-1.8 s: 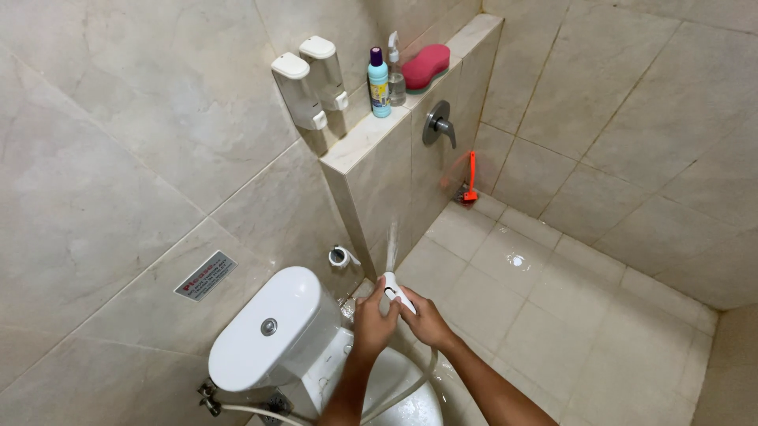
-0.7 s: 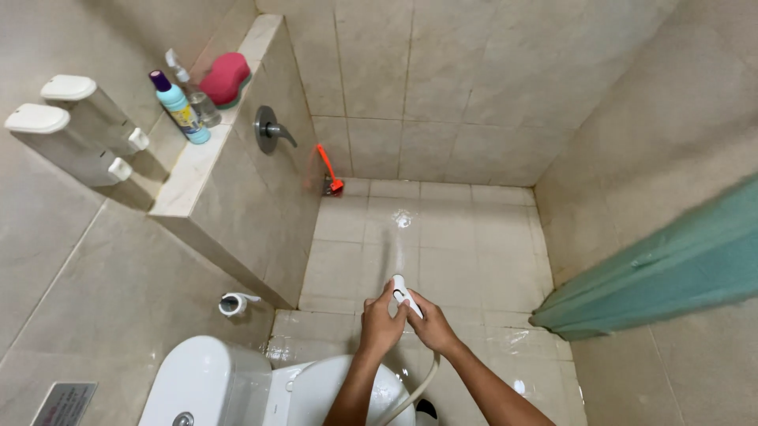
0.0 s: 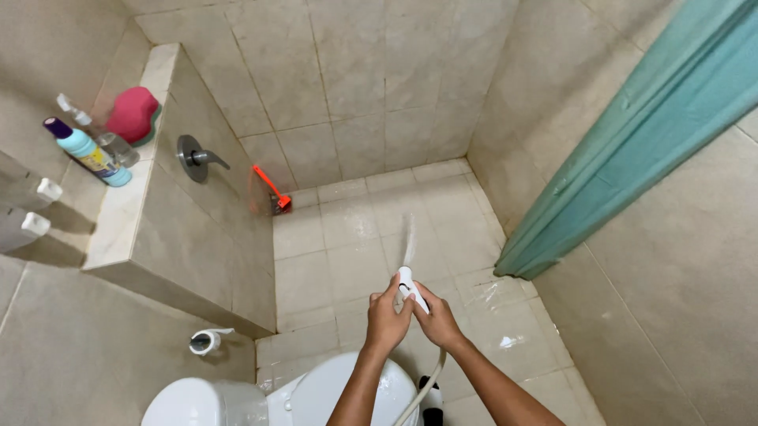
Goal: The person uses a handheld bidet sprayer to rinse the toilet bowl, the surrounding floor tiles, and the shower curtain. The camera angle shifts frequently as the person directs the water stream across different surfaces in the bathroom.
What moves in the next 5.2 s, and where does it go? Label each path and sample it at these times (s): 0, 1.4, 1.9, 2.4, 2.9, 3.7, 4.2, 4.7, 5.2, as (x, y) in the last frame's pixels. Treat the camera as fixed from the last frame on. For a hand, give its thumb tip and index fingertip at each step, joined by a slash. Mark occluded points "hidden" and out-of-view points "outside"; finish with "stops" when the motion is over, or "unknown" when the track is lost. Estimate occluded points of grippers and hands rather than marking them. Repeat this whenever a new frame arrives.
white handheld bidet sprayer with hose: (409, 286) (446, 280) (428, 266) (422, 268) (449, 280) (497, 305) (544, 339) (535, 338) (499, 313)
left hand: (413, 298)/(396, 274) (445, 294)/(434, 265) (426, 284)/(416, 256) (420, 284)/(409, 258) (446, 298)/(437, 268) (490, 320)/(484, 291) (542, 356)/(533, 323) (534, 356)/(524, 322) (496, 329)/(487, 299)
right hand: (411, 301)/(410, 281) (443, 295)/(449, 273) (427, 282)/(433, 259) (421, 283)/(427, 259) (446, 294)/(455, 273) (490, 323)/(502, 298) (537, 354)/(549, 330) (530, 352)/(540, 328) (496, 330)/(503, 304)

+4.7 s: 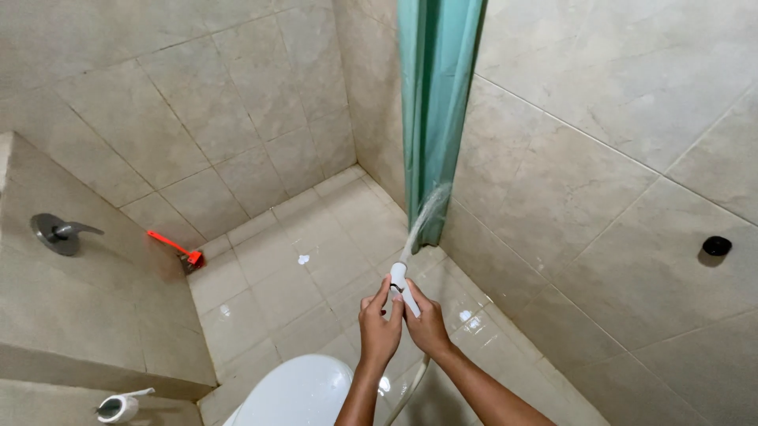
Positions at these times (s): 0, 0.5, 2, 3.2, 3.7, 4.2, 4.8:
white handheld bidet sprayer with hose: (402, 285) (369, 276) (385, 262) (381, 255) (327, 256) (303, 258) (363, 253)
left hand: (400, 298)/(388, 275) (366, 289)/(355, 269) (381, 271)/(371, 252) (377, 265)/(368, 247) (323, 268)/(311, 249) (301, 270)/(289, 254) (359, 263)/(351, 244)
right hand: (405, 299)/(407, 277) (372, 292)/(372, 269) (385, 276)/(388, 253) (381, 270)/(384, 249) (330, 272)/(332, 250) (304, 271)/(304, 250) (362, 267)/(367, 246)

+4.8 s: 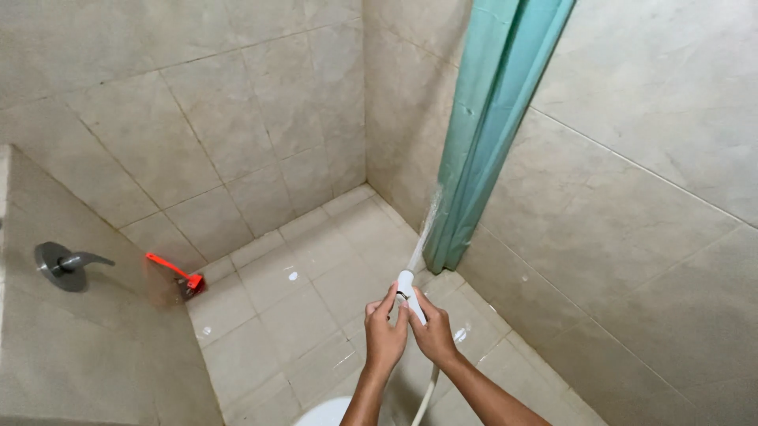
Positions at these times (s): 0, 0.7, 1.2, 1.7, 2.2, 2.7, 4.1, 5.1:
white handheld bidet sprayer with hose: (409, 292) (427, 295) (381, 289) (338, 283) (268, 290) (220, 322) (245, 348) (252, 353)
left hand: (405, 305)/(395, 283) (424, 306)/(414, 284) (377, 302)/(366, 281) (337, 300)/(322, 280) (272, 310)/(252, 292) (228, 338)/(200, 331) (255, 351)/(229, 354) (265, 359)/(235, 360)
right hand: (408, 308)/(411, 285) (425, 311)/(430, 287) (381, 305)/(383, 282) (339, 299)/(338, 278) (273, 308)/(267, 280) (232, 336)/(217, 314) (255, 354)/(238, 348) (265, 362)/(247, 352)

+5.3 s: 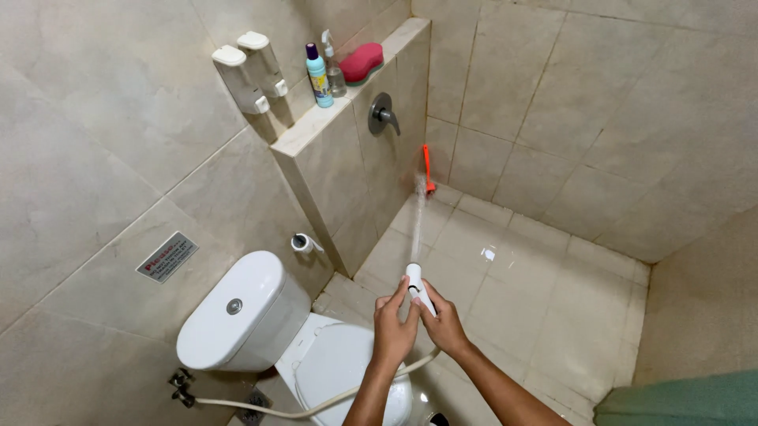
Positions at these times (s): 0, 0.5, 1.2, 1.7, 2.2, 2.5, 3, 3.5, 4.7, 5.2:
white handheld bidet sprayer with hose: (417, 286) (421, 311) (430, 289) (429, 266) (386, 249) (355, 227) (337, 200) (369, 187) (408, 205) (408, 203)
left hand: (418, 302)/(405, 277) (421, 334)/(409, 304) (432, 304)/(418, 282) (436, 275)/(420, 259) (389, 261)/(373, 247) (358, 238)/(341, 224) (340, 210)/(323, 196) (370, 195)/(358, 182) (410, 210)/(399, 196) (411, 206)/(400, 194)
right hand: (417, 299)/(418, 277) (418, 328)/(422, 301) (431, 305)/(427, 281) (430, 285)/(423, 262) (392, 266)/(384, 244) (360, 241)/(353, 223) (341, 213)/(335, 195) (370, 200)/(364, 189) (408, 214)/(400, 209) (409, 215)/(401, 207)

